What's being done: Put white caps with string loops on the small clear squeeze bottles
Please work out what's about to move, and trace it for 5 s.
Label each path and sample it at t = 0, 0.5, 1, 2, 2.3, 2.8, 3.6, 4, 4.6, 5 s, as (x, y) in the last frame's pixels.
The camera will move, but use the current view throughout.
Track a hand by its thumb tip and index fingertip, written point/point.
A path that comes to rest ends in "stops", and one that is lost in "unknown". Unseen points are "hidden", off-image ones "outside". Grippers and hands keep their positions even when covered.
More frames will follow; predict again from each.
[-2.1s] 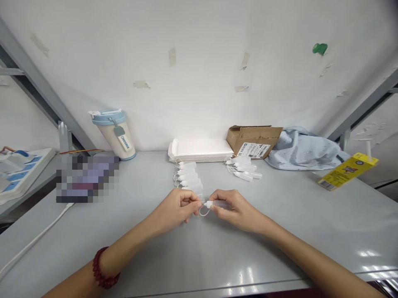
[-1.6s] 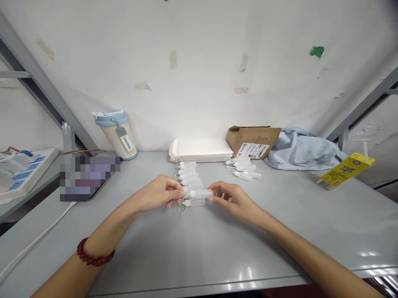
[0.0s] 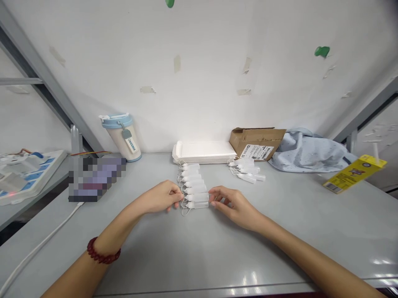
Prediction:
small clear squeeze bottle with white cap: (247, 178) (246, 178) (245, 178) (224, 202) (223, 202) (224, 200) (223, 203) (223, 204) (224, 208) (224, 207)
left hand: (188, 196)/(178, 207) (184, 189)/(175, 200) (183, 186)/(173, 196) (200, 190)/(201, 197) (202, 192)/(201, 198) (204, 194)/(205, 201) (203, 197)/(204, 204) (204, 200)/(205, 208) (205, 206)/(206, 212) (206, 203)/(208, 209)
right hand: (214, 202)/(208, 196) (232, 181)/(226, 179) (244, 181)/(238, 174) (218, 207)/(214, 202) (219, 207)/(214, 202) (218, 205)/(215, 201) (216, 206)/(213, 203) (216, 207)/(212, 204) (215, 212)/(209, 210) (215, 211)/(208, 206)

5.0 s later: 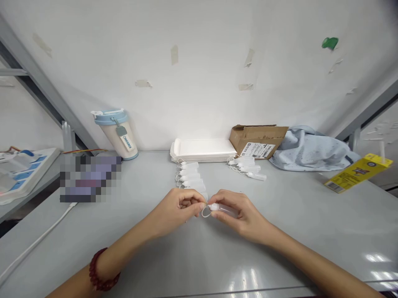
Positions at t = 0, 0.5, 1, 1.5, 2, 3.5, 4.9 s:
small clear squeeze bottle with white cap: (224, 209) (223, 211) (223, 208) (223, 206) (189, 164) stops
small clear squeeze bottle with white cap: (257, 176) (257, 176) (257, 176) (257, 176) (257, 176) (257, 174) (223, 205)
left hand: (205, 205)/(207, 210) (205, 203)/(203, 213) (203, 198)/(201, 212) (203, 203)/(207, 205) (175, 168)/(176, 169) (179, 175)/(184, 165) (200, 189)/(202, 185)
right hand: (214, 213)/(207, 208) (212, 215)/(207, 209) (212, 213)/(209, 207) (213, 210)/(210, 205) (226, 180)/(226, 175) (250, 176)/(251, 174) (216, 204)/(213, 205)

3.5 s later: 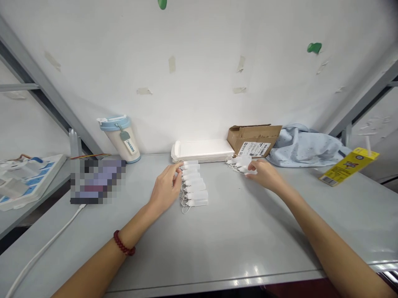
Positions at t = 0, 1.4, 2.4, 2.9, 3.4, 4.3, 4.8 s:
small clear squeeze bottle with white cap: (254, 172) (221, 201) (219, 205) (218, 207) (216, 210) (217, 198) (216, 200)
left hand: (180, 175)/(185, 166) (200, 187)/(202, 184) (206, 196)/(206, 204) (206, 199)/(205, 209) (206, 203)/(206, 212) (202, 195)/(200, 205) (202, 200)/(201, 209)
right hand: (248, 175)/(249, 173) (215, 200)/(213, 202) (216, 205)/(211, 205) (215, 207)/(209, 207) (213, 211)/(208, 212) (216, 203)/(212, 196) (215, 206)/(211, 200)

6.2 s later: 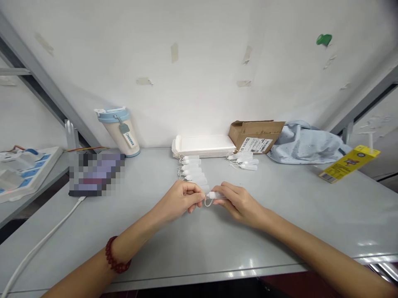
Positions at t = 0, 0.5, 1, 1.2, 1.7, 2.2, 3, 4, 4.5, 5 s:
small clear squeeze bottle with white cap: (218, 195) (218, 195) (218, 196) (217, 198) (214, 208) (215, 203) (206, 205) stops
small clear squeeze bottle with white cap: (249, 166) (249, 166) (249, 166) (249, 166) (249, 166) (249, 166) (249, 166) (249, 166) (248, 167) (241, 172)
left hand: (205, 195)/(203, 205) (206, 193)/(203, 206) (204, 194)/(199, 209) (204, 196)/(201, 209) (200, 209)/(199, 221) (201, 200)/(196, 215) (192, 205)/(185, 213) (189, 195)/(179, 204) (190, 188)/(183, 199) (193, 187)/(187, 197)
right hand: (217, 201)/(211, 194) (217, 201)/(212, 194) (216, 203)/(212, 196) (214, 205)/(210, 198) (212, 215)/(208, 207) (212, 212)/(210, 205) (210, 213)/(216, 208) (224, 180)/(228, 184) (245, 168)/(244, 167) (235, 174)/(235, 172)

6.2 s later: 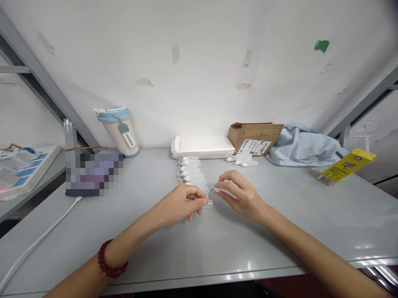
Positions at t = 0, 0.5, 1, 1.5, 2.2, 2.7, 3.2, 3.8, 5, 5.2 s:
small clear squeeze bottle with white cap: (224, 191) (223, 193) (222, 194) (221, 195) (221, 195) (219, 199) (218, 200) (218, 188) (217, 196) (216, 194)
left hand: (210, 199)/(207, 208) (208, 193)/(206, 201) (208, 192)/(206, 200) (207, 193)/(206, 201) (208, 194)/(206, 201) (207, 198)/(205, 206) (206, 199)/(205, 206) (203, 188)/(200, 200) (204, 196)/(204, 205) (205, 196)/(203, 205)
right hand: (221, 190)/(216, 191) (218, 193)/(215, 191) (218, 196)/(214, 194) (217, 197)/(213, 195) (218, 198)/(213, 195) (216, 200)/(211, 200) (216, 201)/(210, 201) (220, 190)/(214, 184) (220, 196)/(213, 192) (220, 197)/(213, 192)

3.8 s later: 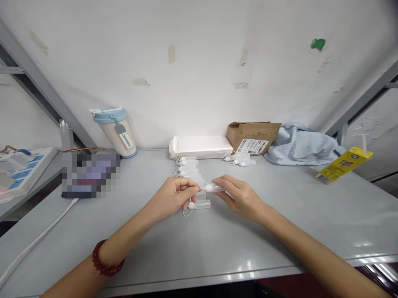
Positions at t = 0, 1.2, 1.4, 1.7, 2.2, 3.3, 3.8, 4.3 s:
small clear squeeze bottle with white cap: (215, 188) (214, 196) (214, 194) (214, 192) (214, 194) (216, 196) (210, 190) (202, 196)
left hand: (200, 188)/(197, 199) (201, 196)/(201, 205) (202, 195)/(201, 205) (202, 191)/(200, 203) (202, 193)/(201, 202) (201, 191)/(202, 194) (193, 186)/(192, 194) (187, 194)/(184, 203)
right hand: (218, 190)/(212, 184) (217, 196)/(210, 191) (217, 196)/(210, 192) (216, 196)/(211, 189) (215, 196)/(210, 189) (214, 202)/(209, 196) (212, 198)/(211, 186) (209, 202)/(208, 195)

